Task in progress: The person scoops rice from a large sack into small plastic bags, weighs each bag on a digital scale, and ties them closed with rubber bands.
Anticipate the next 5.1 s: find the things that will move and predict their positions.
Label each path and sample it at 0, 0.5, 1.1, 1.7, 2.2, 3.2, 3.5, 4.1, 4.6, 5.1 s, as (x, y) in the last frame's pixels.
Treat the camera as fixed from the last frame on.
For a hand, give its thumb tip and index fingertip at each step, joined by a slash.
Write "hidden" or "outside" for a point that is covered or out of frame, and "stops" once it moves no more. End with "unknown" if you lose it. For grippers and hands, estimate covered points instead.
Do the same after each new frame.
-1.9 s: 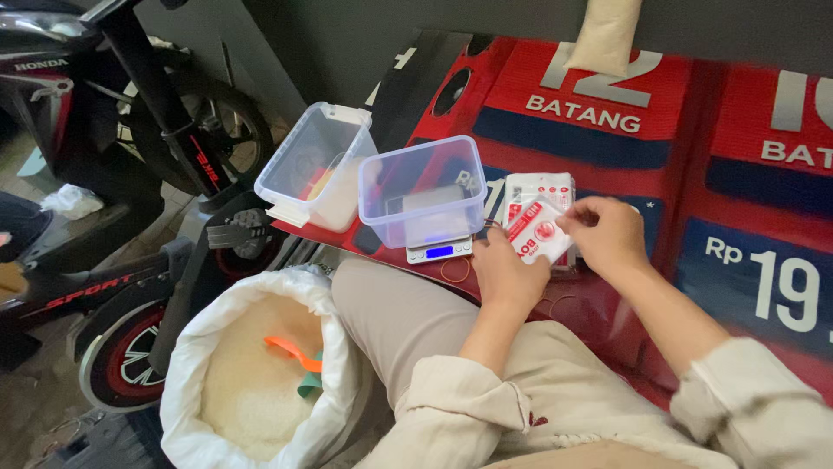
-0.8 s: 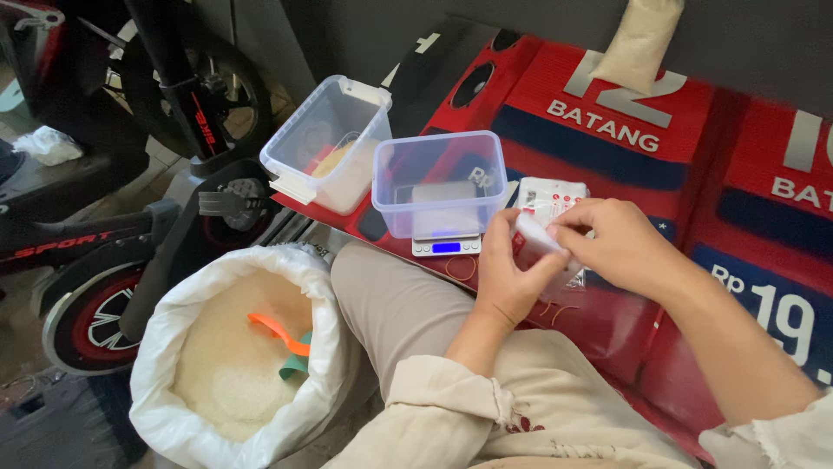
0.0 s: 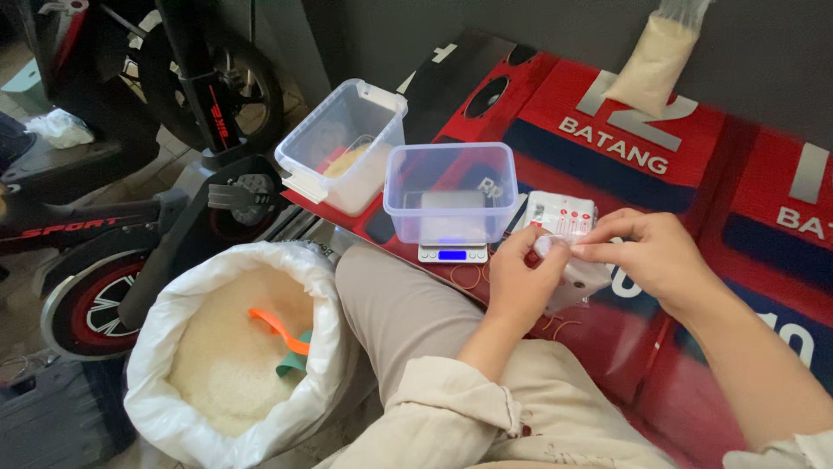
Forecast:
red and white pack of plastic bags: (562, 271) (576, 268) (584, 267) (531, 271) stops
small clear plastic bag: (560, 248) (589, 228) (652, 193) (542, 229) (295, 267) (218, 357) (188, 345) (189, 361) (183, 361) (188, 366)
left hand: (561, 244)/(555, 240) (581, 230)/(570, 238) (591, 220)/(560, 219) (498, 209)/(481, 171) (199, 317)/(219, 309) (178, 339)/(170, 351) (147, 356)/(139, 361) (155, 369)/(168, 363) (99, 378)/(110, 362) (157, 358)/(158, 341)
right hand: (580, 254)/(583, 247) (609, 222)/(597, 222) (736, 165)/(709, 170) (562, 192)/(558, 195) (308, 220)/(313, 222) (164, 349)/(200, 317) (216, 331)/(226, 314) (198, 312)/(193, 324) (192, 303)/(197, 316) (213, 375)/(173, 361)

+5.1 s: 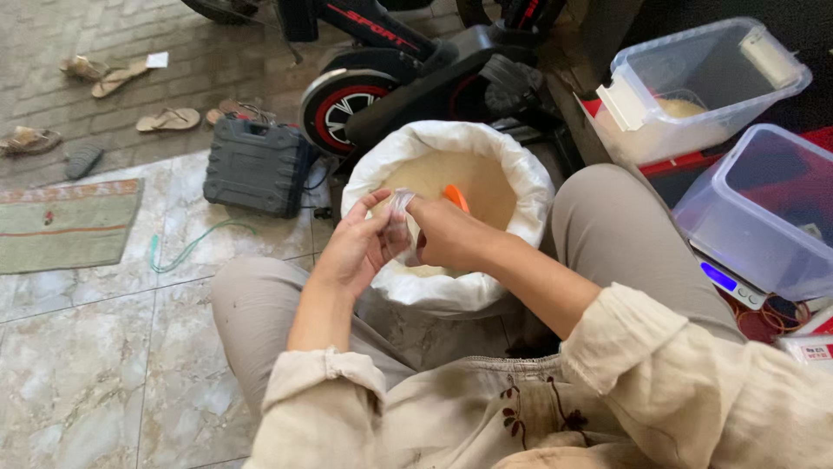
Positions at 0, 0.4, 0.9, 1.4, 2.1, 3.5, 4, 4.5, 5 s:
small clear plastic bag: (401, 228) (376, 217) (380, 220) (380, 216) (378, 194) (432, 235) (434, 233) (431, 235) (422, 246)
green plastic cup: (464, 268) (464, 268) (460, 260) (435, 247) (448, 214) (454, 197) (453, 184) (444, 183) (422, 196)
orange plastic scoop: (456, 198) (466, 214) (446, 192) stops
left hand: (384, 205)/(385, 191) (336, 200)/(336, 192) (340, 204)/(343, 195) (343, 201)/(347, 190) (343, 184)/(344, 174) (413, 194)/(423, 206) (410, 196)/(423, 202) (409, 194)/(424, 195) (407, 188)/(423, 192)
right hand: (420, 250)/(394, 216) (466, 223)/(478, 220) (460, 261)/(470, 238) (434, 269)/(452, 237) (459, 211)/(478, 210) (445, 215)/(488, 181) (447, 209)/(487, 177) (443, 215)/(474, 178) (440, 228)/(443, 198)

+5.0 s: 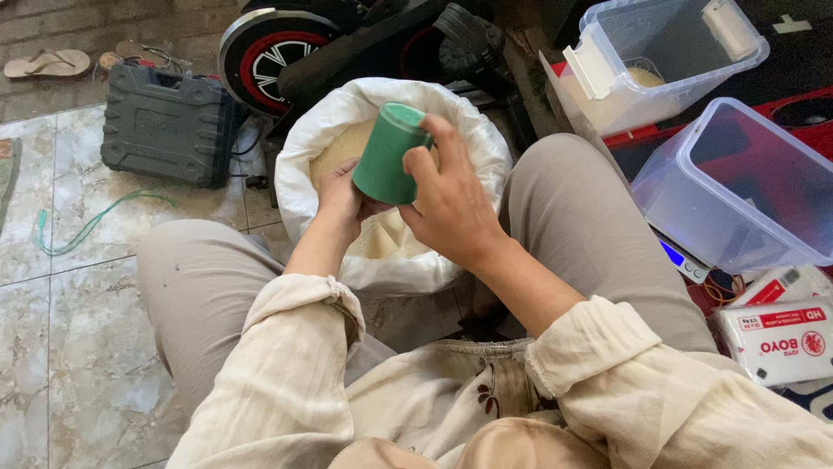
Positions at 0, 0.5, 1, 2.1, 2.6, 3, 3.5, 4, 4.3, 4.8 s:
small clear plastic bag: (381, 219) (374, 198) (357, 199) (379, 215) (381, 210) (380, 211) (382, 214) (383, 215) (382, 217) (379, 208)
green plastic cup: (393, 155) (440, 185) (406, 238) (424, 161) (418, 153) (412, 153) (412, 151) (408, 149) (402, 150) (442, 139)
left hand: (368, 155)/(384, 161) (350, 148)/(367, 157) (339, 153)/(356, 160) (373, 159)/(380, 162) (375, 155)/(382, 158) (375, 155)/(383, 159) (375, 158)/(386, 159) (373, 161)/(386, 159) (374, 165)/(385, 159) (367, 154)/(376, 157)
right hand: (404, 198)/(411, 164) (425, 195)/(465, 173) (412, 261)/(420, 233) (414, 167)/(462, 160) (398, 171)/(450, 151) (394, 175)/(442, 151) (394, 173)/(442, 149) (394, 177)/(434, 149) (392, 182)/(427, 139) (420, 156)/(475, 119)

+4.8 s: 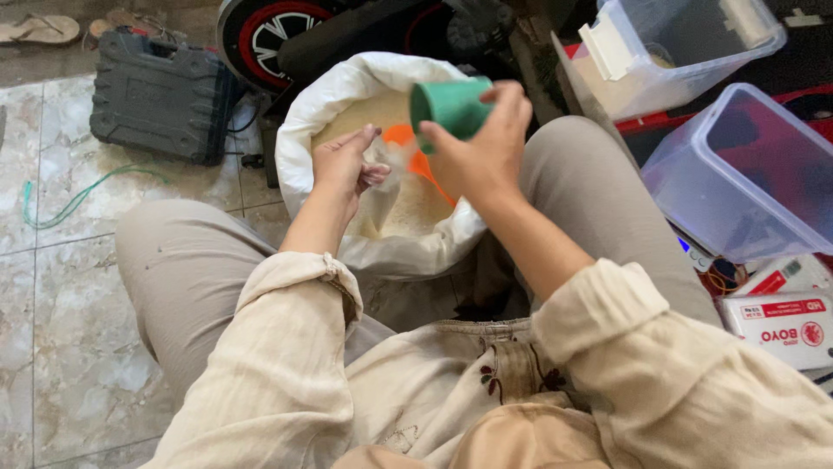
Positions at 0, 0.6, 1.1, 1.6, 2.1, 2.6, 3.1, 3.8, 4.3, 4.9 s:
small clear plastic bag: (380, 185) (365, 181) (360, 182) (369, 170) (366, 157) (357, 160) (367, 159) (362, 160) (381, 174) (380, 189)
green plastic cup: (450, 112) (396, 215) (405, 216) (405, 216) (402, 215) (398, 186) (394, 219) (430, 118) (417, 90) (395, 92)
left hand: (369, 127)/(379, 131) (359, 123)/(367, 123) (357, 122)/(363, 122) (366, 127)/(366, 123) (350, 112)/(356, 110) (341, 119)/(347, 118) (352, 112)/(358, 116) (344, 111)/(356, 115) (359, 113)/(373, 125) (360, 118)/(376, 133)
right hand: (426, 129)/(486, 93) (398, 236)/(406, 188) (384, 143)/(378, 158) (385, 112)/(386, 126) (401, 220)/(408, 185) (398, 219)/(406, 168) (394, 240)/(410, 198) (438, 104)/(493, 105) (398, 114)/(463, 67) (386, 138)/(432, 82)

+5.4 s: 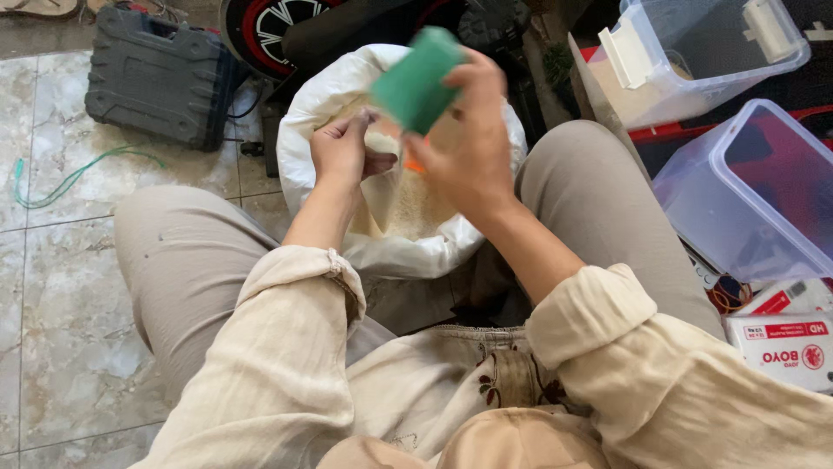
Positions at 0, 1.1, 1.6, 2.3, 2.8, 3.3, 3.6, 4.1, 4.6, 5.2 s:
small clear plastic bag: (380, 180) (393, 169) (418, 161) (422, 168) (416, 158) (428, 159) (426, 155) (432, 137) (467, 142) (497, 121)
green plastic cup: (418, 81) (436, 230) stops
left hand: (361, 112)/(377, 121) (382, 126)/(384, 129) (418, 118)/(430, 109) (432, 128)/(440, 98) (425, 118)/(418, 110) (387, 144)/(375, 150) (390, 116)/(384, 139) (426, 81)/(415, 116) (463, 71)/(444, 112) (480, 44)/(462, 85)
right hand: (410, 135)/(453, 82) (420, 150)/(423, 158) (450, 130)/(457, 133) (445, 147)/(439, 135) (436, 137)/(448, 152) (455, 111)/(447, 139) (471, 126)/(456, 146) (446, 172)/(476, 104) (485, 142)/(459, 118) (546, 95)/(526, 113)

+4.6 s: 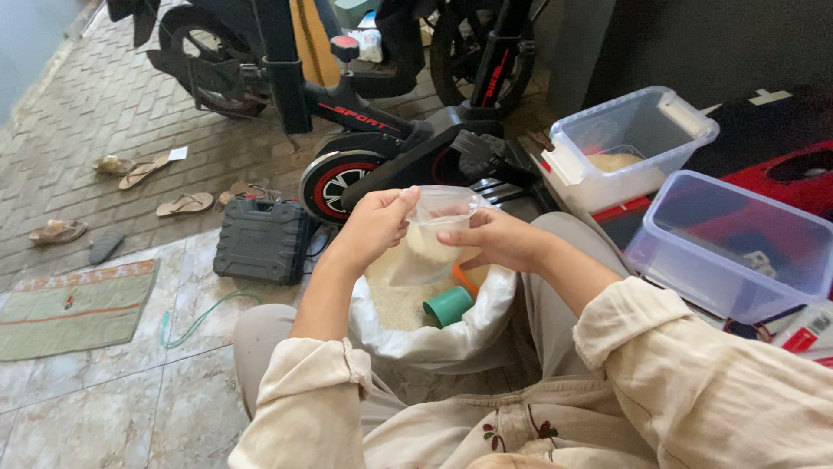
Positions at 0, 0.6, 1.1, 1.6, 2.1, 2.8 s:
small clear plastic bag: (432, 234) (456, 213) (699, 155) (818, 203) (768, 230) (735, 246)
left hand: (415, 189)/(409, 218) (418, 172)/(419, 197) (672, 219)/(643, 146) (740, 254)/(721, 192) (629, 248)/(630, 227) (634, 259)/(637, 245)
right hand: (442, 233)/(427, 217) (486, 187)/(476, 201) (784, 140)/(738, 162) outside outside/(817, 228) (786, 247)/(770, 246)

